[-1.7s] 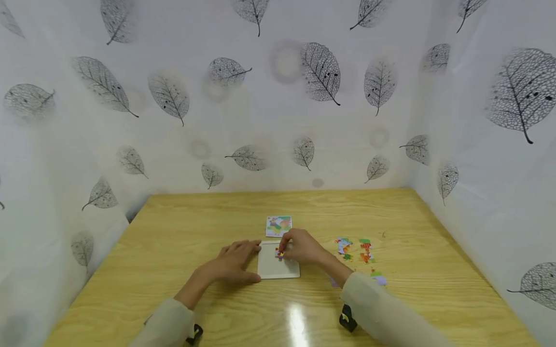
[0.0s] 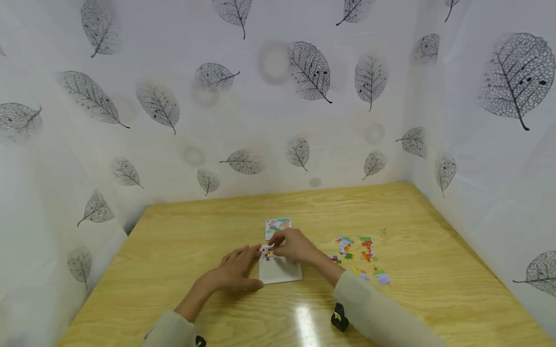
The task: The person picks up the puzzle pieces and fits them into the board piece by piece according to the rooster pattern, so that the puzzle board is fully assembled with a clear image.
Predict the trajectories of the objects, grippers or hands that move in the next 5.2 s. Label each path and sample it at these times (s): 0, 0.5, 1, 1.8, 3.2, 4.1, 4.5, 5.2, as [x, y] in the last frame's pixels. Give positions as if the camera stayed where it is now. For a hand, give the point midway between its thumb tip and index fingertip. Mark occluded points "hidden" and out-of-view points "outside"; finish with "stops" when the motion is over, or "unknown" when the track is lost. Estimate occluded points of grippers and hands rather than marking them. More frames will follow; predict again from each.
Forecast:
light blue and green puzzle piece: [345, 243] hidden hidden [345, 244] [311, 242] [279, 252] stops
right hand: [271, 250] [299, 237] [330, 235] [344, 242] [311, 243] [283, 253] [279, 253] [278, 254]

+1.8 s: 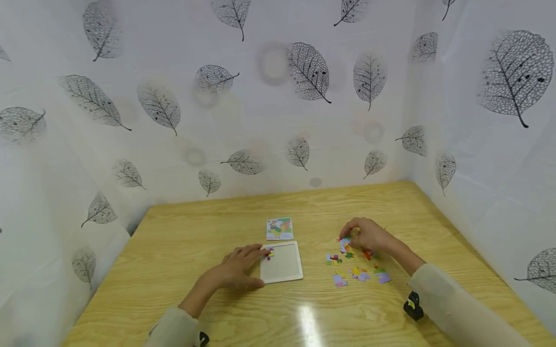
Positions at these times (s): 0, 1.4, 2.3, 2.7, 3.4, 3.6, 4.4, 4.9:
light blue and green puzzle piece: [346, 243] [311, 241] [280, 251] stops
right hand: [345, 241] [311, 242] [284, 252] [280, 252] [279, 253] [280, 254] [303, 237] [339, 231]

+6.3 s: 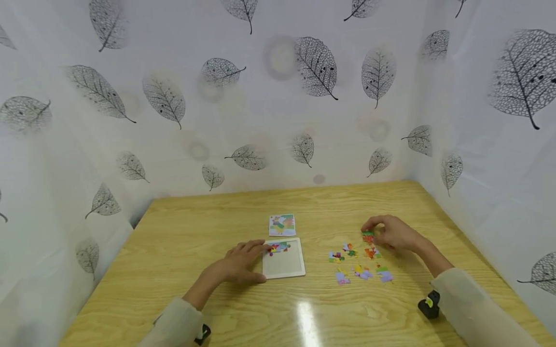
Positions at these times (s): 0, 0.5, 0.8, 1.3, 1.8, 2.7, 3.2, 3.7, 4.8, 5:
green and red corner puzzle piece: [368, 237] [349, 236] [329, 239] [301, 242] [292, 247] stops
right hand: [369, 235] [349, 235] [328, 238] [302, 241] [294, 247] [293, 247] [301, 242] [322, 243] [333, 256] [334, 257]

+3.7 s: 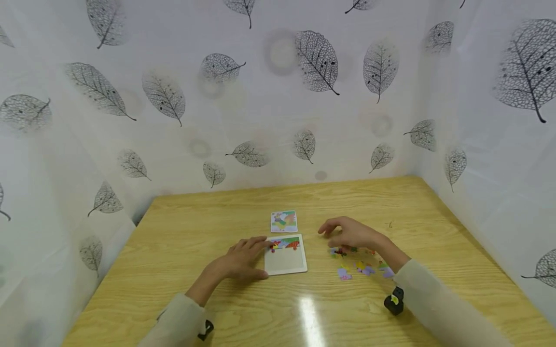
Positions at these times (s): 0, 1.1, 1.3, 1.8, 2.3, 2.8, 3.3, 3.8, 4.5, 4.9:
blue, purple and green puzzle piece: [338, 252] [336, 251] [336, 251] [321, 246] [301, 244] [284, 249] [274, 254] stops
right hand: [324, 239] [335, 252] [336, 254] [321, 248] [301, 245] [284, 250] [276, 255] [274, 256] [273, 258] [275, 254]

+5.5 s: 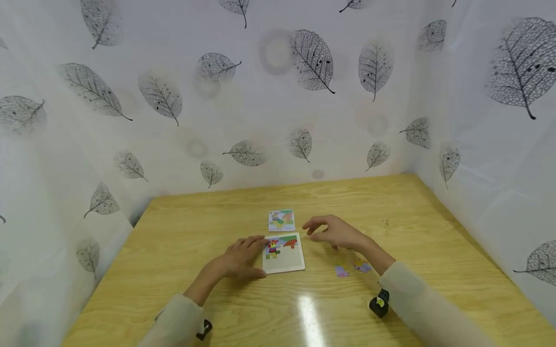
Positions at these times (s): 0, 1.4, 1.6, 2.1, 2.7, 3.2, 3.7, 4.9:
dark green multicolored puzzle piece: hidden [348, 242] [348, 242] [337, 239] [311, 240] [293, 247] [284, 251] [282, 251]
right hand: [306, 234] [350, 243] [349, 243] [335, 239] [310, 242] [294, 246] [284, 252] [282, 253]

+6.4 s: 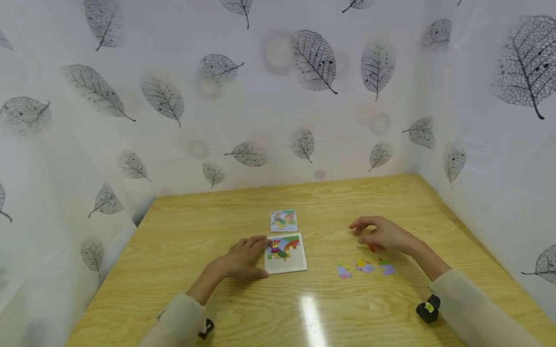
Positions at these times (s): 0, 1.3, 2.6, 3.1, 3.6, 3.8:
orange and red puzzle piece: [374, 248] [373, 247] [319, 243] [298, 248] [294, 251] [293, 251]
right hand: [354, 235] [372, 247] [319, 244] [300, 250] [295, 254] [294, 253]

